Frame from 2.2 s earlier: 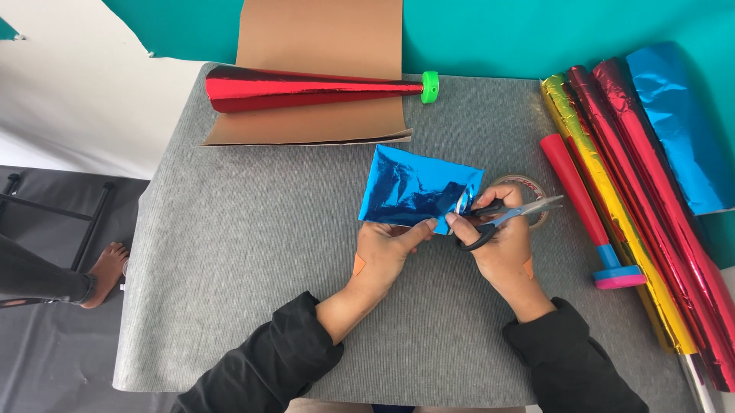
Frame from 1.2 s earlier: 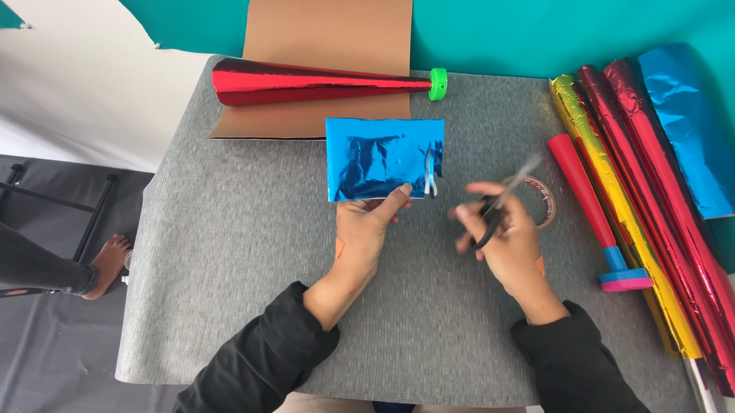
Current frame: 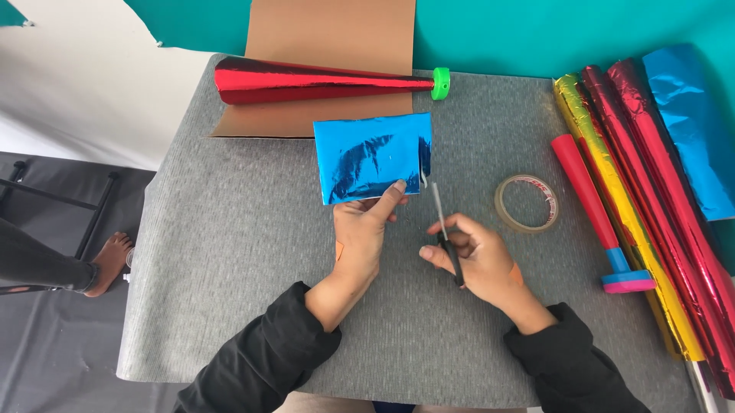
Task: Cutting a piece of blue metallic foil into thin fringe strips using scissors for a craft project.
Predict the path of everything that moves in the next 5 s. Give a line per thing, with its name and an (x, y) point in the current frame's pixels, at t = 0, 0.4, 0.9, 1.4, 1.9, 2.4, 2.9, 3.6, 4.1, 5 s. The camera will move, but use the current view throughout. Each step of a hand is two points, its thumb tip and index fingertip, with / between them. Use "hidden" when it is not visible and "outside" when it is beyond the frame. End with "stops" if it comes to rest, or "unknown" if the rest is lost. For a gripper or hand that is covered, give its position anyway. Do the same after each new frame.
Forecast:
folded blue metallic foil piece: (373, 158) (378, 159) (383, 162) (384, 163) (385, 165) (383, 165) (384, 165) (383, 165) (383, 165) (388, 169)
black-handled scissors: (444, 237) (433, 238) stops
left hand: (400, 189)/(397, 189) (403, 190)/(400, 190) (410, 193)/(408, 194) (413, 193)/(411, 192) (412, 193)/(412, 192) (413, 193)/(411, 193) (414, 192)/(413, 192) (413, 192)/(413, 192) (414, 192)/(413, 193) (418, 195)/(418, 198)
right hand: (420, 251)/(427, 233) (415, 251)/(413, 236) (411, 249)/(409, 236) (410, 245)/(409, 238) (410, 245)/(409, 237) (407, 241)/(408, 236) stops

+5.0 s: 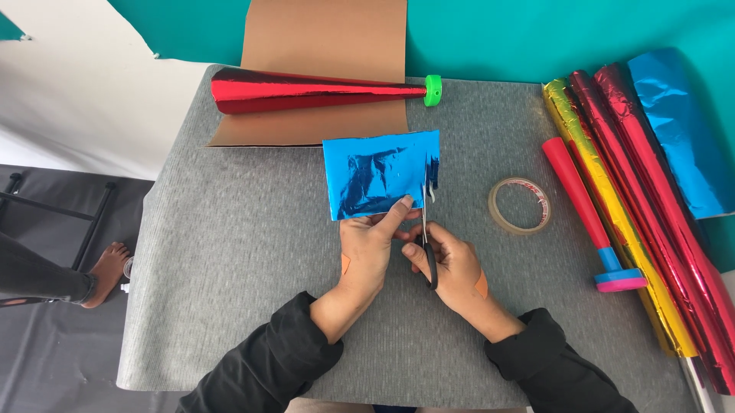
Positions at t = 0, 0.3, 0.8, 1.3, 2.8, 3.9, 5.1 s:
folded blue metallic foil piece: (381, 174) (381, 175) (390, 179) (397, 184) (410, 191) (376, 173) (379, 177)
black-handled scissors: (425, 236) (426, 235) (431, 233) (435, 231) (449, 226) (420, 236) (420, 237)
left hand: (411, 199)/(412, 202) (412, 200)/(412, 203) (419, 205)/(418, 207) (422, 208)/(423, 214) (433, 221)/(431, 224) (403, 202)/(399, 200) (408, 204)/(402, 199)
right hand: (401, 242)/(404, 238) (402, 242)/(405, 240) (409, 239)/(417, 229) (416, 237)/(439, 230) (427, 228)/(445, 223) (405, 254)/(427, 243) (401, 246)/(420, 244)

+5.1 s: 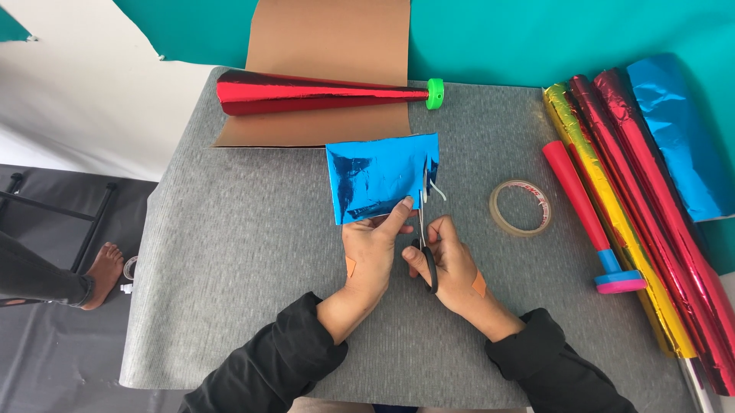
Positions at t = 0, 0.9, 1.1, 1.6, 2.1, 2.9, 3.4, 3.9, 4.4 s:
folded blue metallic foil piece: (382, 178) (387, 179) (391, 182) (397, 184) (409, 192) (413, 195) (415, 195) (401, 187) (384, 176)
black-handled scissors: (423, 237) (425, 236) (428, 235) (433, 233) (444, 228) (448, 227) (448, 226) (438, 232) (423, 241)
left hand: (411, 205)/(404, 200) (414, 205)/(410, 209) (418, 205)/(413, 209) (422, 210)/(418, 213) (431, 220)/(425, 224) (436, 222)/(432, 232) (436, 225)/(431, 231) (424, 213)/(420, 221) (412, 202)/(409, 206)
right hand: (404, 247)/(423, 245) (406, 246)/(429, 243) (408, 245)/(431, 243) (412, 242)/(436, 239) (421, 233)/(442, 233) (424, 227)/(441, 230) (427, 225)/(442, 229) (418, 239)/(435, 236) (404, 251)/(424, 245)

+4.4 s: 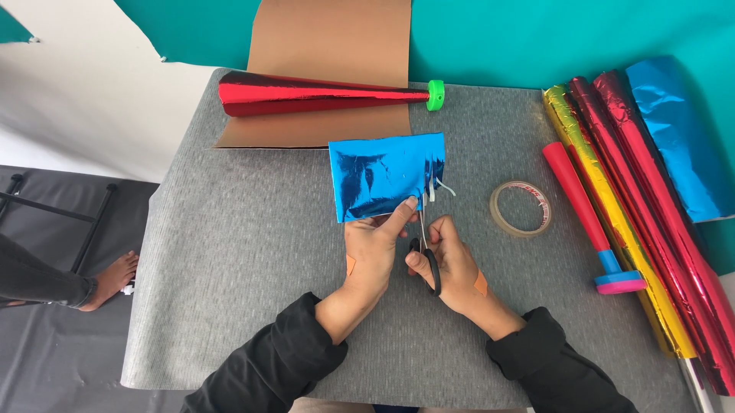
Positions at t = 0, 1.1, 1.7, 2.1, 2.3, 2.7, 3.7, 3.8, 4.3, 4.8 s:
folded blue metallic foil piece: (386, 177) (391, 179) (400, 185) (405, 189) (406, 188) (409, 192) (418, 199) stops
black-handled scissors: (424, 242) (426, 241) (433, 237) (436, 235) (436, 235) (440, 232) (449, 227) stops
left hand: (413, 203)/(410, 207) (417, 207)/(414, 211) (424, 209)/(421, 214) (428, 216)/(425, 220) (429, 215)/(425, 219) (434, 219)/(430, 225) (438, 228)/(435, 242) stops
right hand: (405, 252)/(425, 246) (406, 249)/(428, 248) (411, 243)/(433, 243) (414, 241)/(435, 242) (416, 240)/(435, 242) (418, 237)/(438, 239) (432, 228)/(449, 232) stops

